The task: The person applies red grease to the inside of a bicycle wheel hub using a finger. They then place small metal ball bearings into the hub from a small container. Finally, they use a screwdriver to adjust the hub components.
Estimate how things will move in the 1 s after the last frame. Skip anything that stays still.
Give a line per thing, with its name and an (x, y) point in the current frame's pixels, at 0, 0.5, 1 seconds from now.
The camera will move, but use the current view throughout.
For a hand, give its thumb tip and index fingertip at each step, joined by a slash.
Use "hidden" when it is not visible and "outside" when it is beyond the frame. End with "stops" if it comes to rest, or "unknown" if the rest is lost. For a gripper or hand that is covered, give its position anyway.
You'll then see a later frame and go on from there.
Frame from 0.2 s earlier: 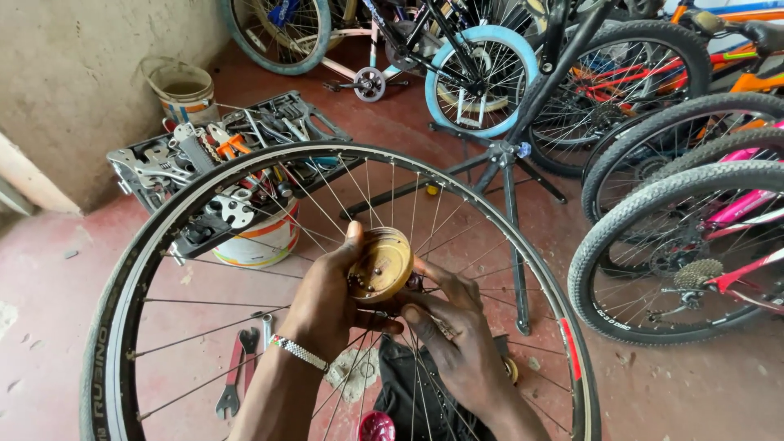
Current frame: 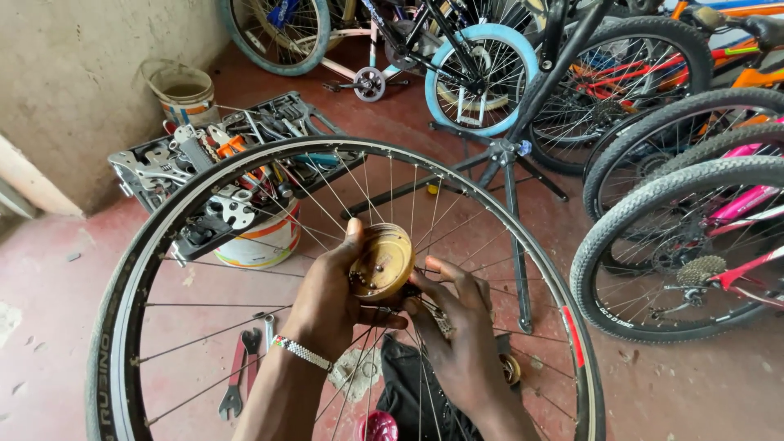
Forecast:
small round tan container of ball bearings: (381, 262) (383, 260) (409, 265)
left hand: (359, 220)/(401, 250) (358, 217)/(396, 251) (378, 226)/(417, 251)
right hand: (411, 307)/(412, 271) (408, 298)/(403, 275) (440, 272)/(445, 234)

